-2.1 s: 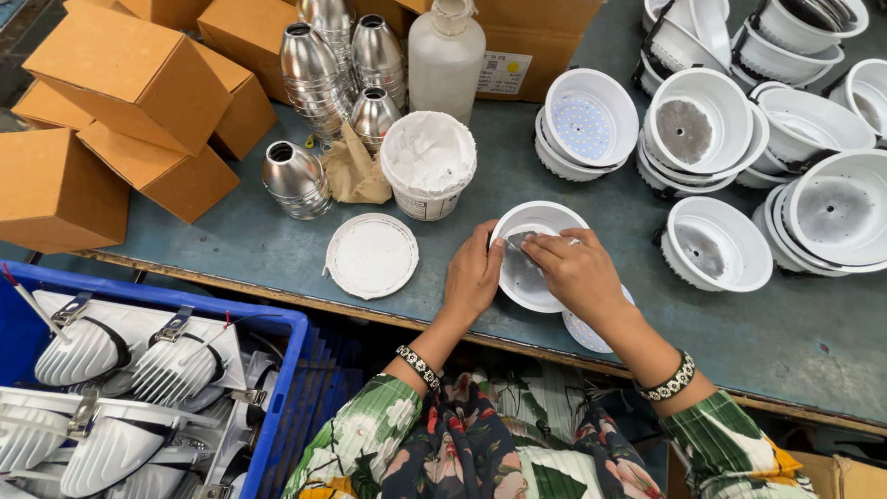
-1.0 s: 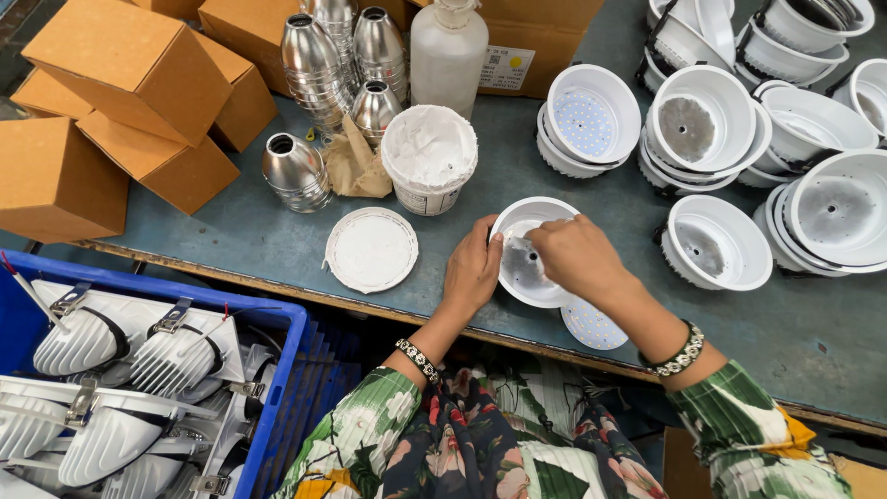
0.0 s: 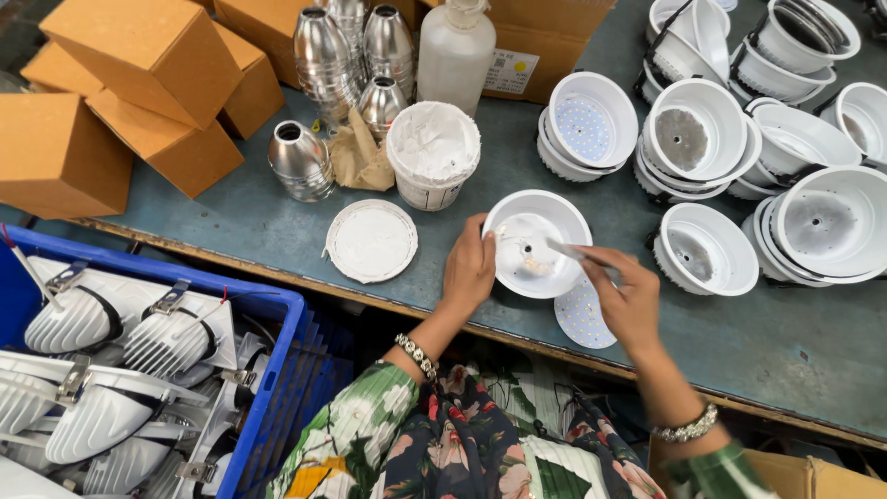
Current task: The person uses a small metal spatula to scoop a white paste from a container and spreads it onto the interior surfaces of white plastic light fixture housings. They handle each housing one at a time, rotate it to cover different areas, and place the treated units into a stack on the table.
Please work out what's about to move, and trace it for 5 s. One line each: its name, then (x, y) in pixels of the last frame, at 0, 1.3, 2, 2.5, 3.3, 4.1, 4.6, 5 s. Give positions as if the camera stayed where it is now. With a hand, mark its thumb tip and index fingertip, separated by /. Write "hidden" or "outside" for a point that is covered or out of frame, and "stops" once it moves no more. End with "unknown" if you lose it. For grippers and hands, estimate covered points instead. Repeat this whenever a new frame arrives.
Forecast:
small metal spatula: (575, 255) (552, 269) (549, 277) (543, 290) (535, 290) (669, 305) (656, 304) (673, 297)
round LED plate: (589, 312) (589, 312) (589, 312) (589, 312) (589, 312) (589, 312) (570, 317) (594, 317)
white round light housing: (536, 244) (537, 261) (539, 264) (538, 263) (537, 263) (533, 233) stops
left hand: (490, 232)/(487, 219) (492, 244)/(487, 226) (492, 247)/(487, 229) (489, 244)/(483, 227) (488, 242)/(480, 228) (581, 349)/(594, 287) (557, 361)/(587, 295) (581, 375)/(578, 271)
right hand: (586, 267)/(583, 249) (575, 283)/(553, 270) (570, 302)/(546, 279) (560, 319)/(539, 293) (544, 312)/(529, 290) (680, 313)/(682, 300) (669, 311)/(669, 299) (682, 300)/(682, 289)

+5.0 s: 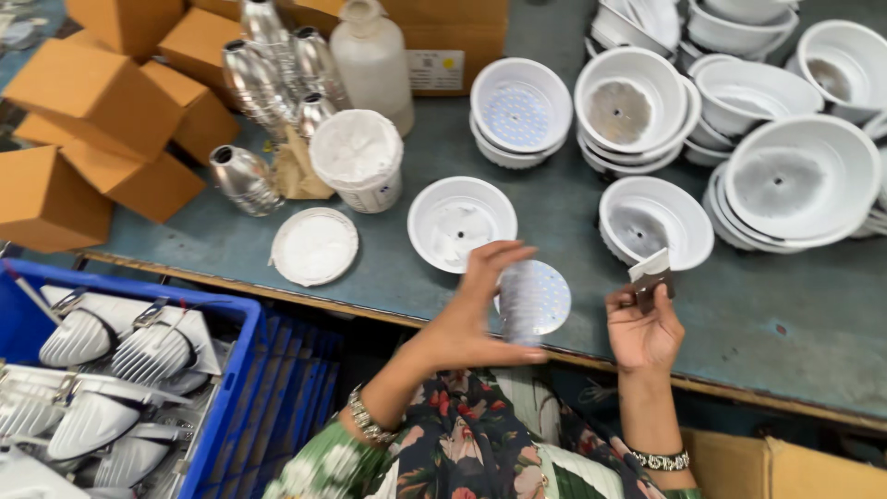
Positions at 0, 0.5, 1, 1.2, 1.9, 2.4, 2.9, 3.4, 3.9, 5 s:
small metal spatula: (651, 277) (408, 148) (410, 160) (408, 166) (410, 228) (431, 327) (456, 303) (463, 310) (474, 304) (496, 312)
round LED plate: (520, 302) (345, 304) (349, 306) (351, 303) (370, 264) (356, 273) (370, 281) (378, 289) (379, 292) (388, 279)
left hand: (528, 362)/(522, 258) (312, 306)/(362, 258) (328, 314)/(379, 264) (329, 309)/(379, 263) (342, 264)/(370, 219) (344, 289)/(360, 222) (368, 302)/(377, 221) (389, 318)/(395, 229) (402, 331)/(407, 231) (406, 312)/(399, 225)
right hand: (660, 279)/(660, 268) (416, 144)/(402, 139) (421, 148)/(407, 147) (425, 157)/(413, 151) (426, 235)/(412, 218) (446, 330)/(425, 315) (485, 314)/(461, 301) (498, 317)/(471, 305) (493, 312)/(474, 298) (522, 322)/(504, 306)

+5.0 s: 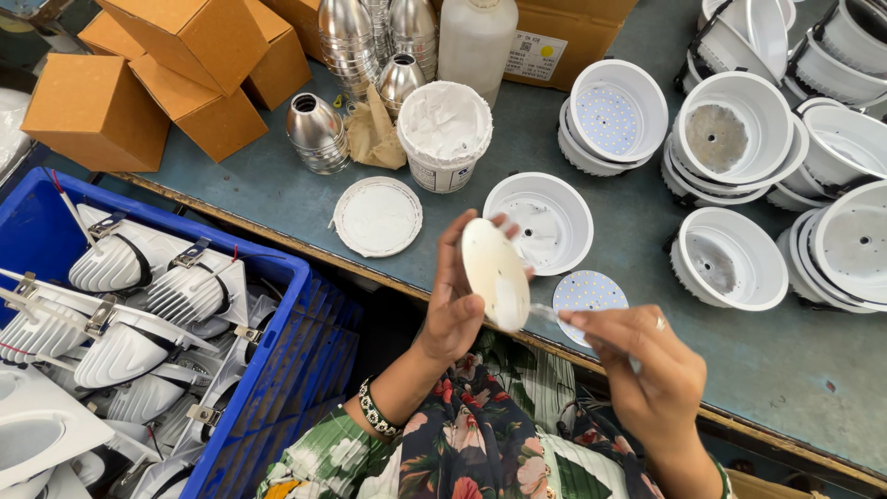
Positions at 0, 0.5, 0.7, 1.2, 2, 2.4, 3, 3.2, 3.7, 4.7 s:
small metal spatula: (568, 322) (567, 276) (570, 284) (561, 291) (559, 305) (574, 300) (533, 322) (529, 325) (540, 341) (526, 349)
round LED plate: (495, 274) (527, 313) (528, 312) (533, 307) (532, 297) (514, 284) (500, 291) (496, 289) (485, 282) (494, 302)
left hand: (480, 306)/(471, 211) (508, 355)/(534, 242) (508, 347)/(533, 243) (522, 335)/(531, 243) (529, 319)/(519, 239) (482, 273)/(512, 232) (452, 246)/(532, 235) (447, 242)/(524, 235) (432, 238)/(506, 232) (458, 260)/(521, 244)
right hand: (592, 337)/(582, 318) (581, 289)/(579, 267) (575, 293)/(571, 273) (564, 305)/(562, 282) (563, 316)/(559, 293) (579, 312)/(576, 294) (547, 341)/(539, 327) (556, 350)/(533, 333) (554, 365)/(546, 346) (549, 374)/(537, 359)

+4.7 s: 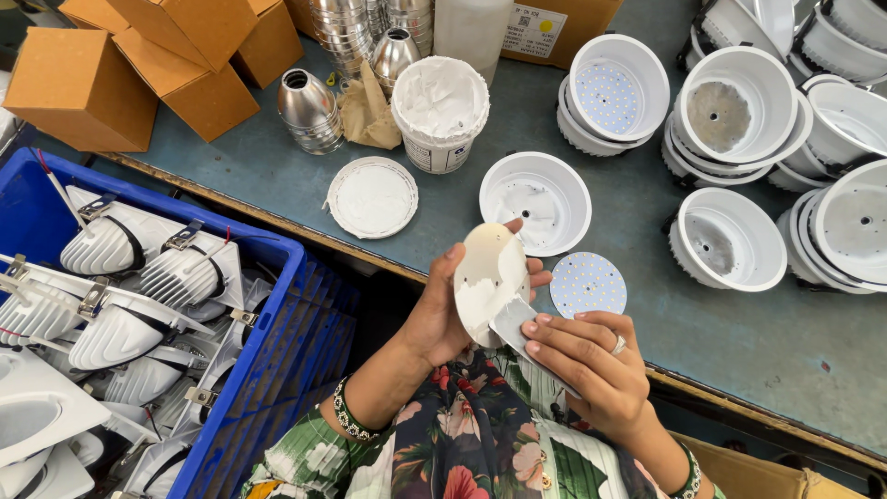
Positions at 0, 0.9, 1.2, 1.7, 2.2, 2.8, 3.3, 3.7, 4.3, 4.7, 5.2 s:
small metal spatula: (523, 330) (525, 331) (541, 343) (565, 284) (562, 279) (503, 315) (587, 270) (549, 136) (541, 108) (532, 131) (525, 138)
round LED plate: (491, 284) (481, 282) (471, 266) (500, 288) (502, 288) (502, 283) (458, 263) (438, 269) (401, 266) (400, 262) (392, 262)
left hand: (454, 240)/(518, 225) (439, 236)/(513, 227) (423, 226)/(490, 204) (477, 324)/(494, 210) (453, 272)/(493, 218) (459, 290)/(494, 212) (415, 258)/(441, 197) (397, 264)/(419, 208) (359, 263)/(383, 208) (355, 259)/(380, 205) (348, 258)/(374, 204)
right hand: (545, 355)/(533, 340) (545, 356)/(537, 341) (568, 358)/(556, 347) (593, 304)/(591, 285) (581, 294)/(577, 272) (511, 346)/(500, 320) (593, 284)/(591, 272) (558, 143)/(558, 129) (545, 111)/(544, 101) (536, 136)/(538, 123) (529, 143)/(531, 131)

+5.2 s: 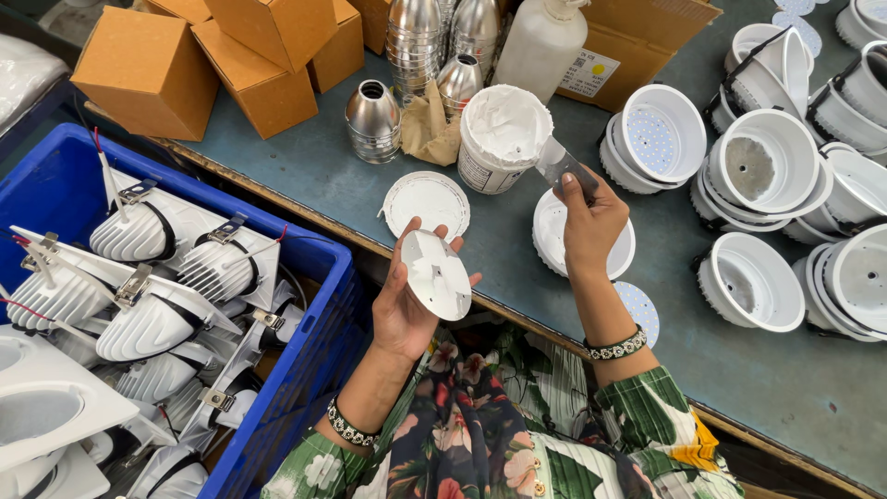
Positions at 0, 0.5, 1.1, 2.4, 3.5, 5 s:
small metal spatula: (564, 169) (559, 173) (490, 302) (554, 312) (569, 309) (536, 322)
round LED plate: (435, 274) (431, 275) (454, 272) (504, 290) (523, 300) (521, 298)
left hand: (398, 267)/(417, 217) (393, 267)/(412, 218) (412, 270)/(439, 210) (489, 317)/(500, 225) (516, 347)/(519, 234) (508, 318)/(512, 232)
right hand: (569, 174)/(569, 163) (563, 177)/(564, 166) (503, 311)/(498, 297) (569, 326)/(566, 308) (579, 319)/(577, 299) (549, 341)/(550, 323)

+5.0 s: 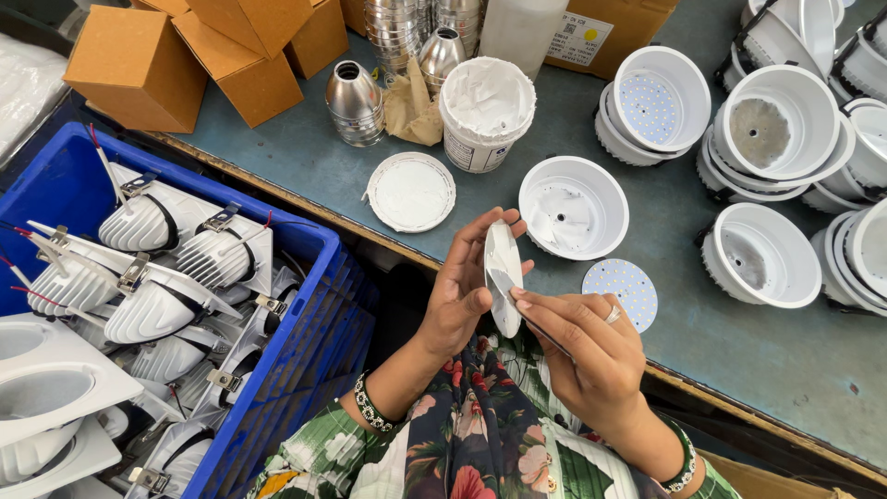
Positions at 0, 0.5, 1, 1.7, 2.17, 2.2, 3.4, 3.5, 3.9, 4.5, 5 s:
small metal spatula: (516, 301) (516, 313) (523, 333) (525, 314) (527, 345) (534, 342) (557, 283) (616, 285) (718, 318) (730, 314) (695, 310)
round LED plate: (503, 277) (496, 273) (487, 263) (486, 264) (475, 254) (475, 253) (507, 285) (505, 275) (606, 207) (551, 217) (544, 210)
left hand: (484, 297)/(498, 210) (467, 280)/(482, 208) (462, 274)/(467, 200) (472, 296)/(467, 206) (458, 282)/(448, 197) (456, 281)/(447, 197) (477, 320)/(497, 220) (489, 300)/(497, 208) (609, 256)/(629, 179) (551, 253)/(540, 224) (545, 278)/(554, 243)
right hand: (531, 320)/(528, 301) (541, 336)/(526, 318) (542, 359)/(534, 336) (541, 327)/(534, 310) (558, 362)/(553, 343) (564, 358)/(559, 340) (577, 308)/(577, 291) (623, 285)/(628, 278) (719, 326)/(728, 319) (744, 329)/(747, 316) (710, 321)/(710, 305)

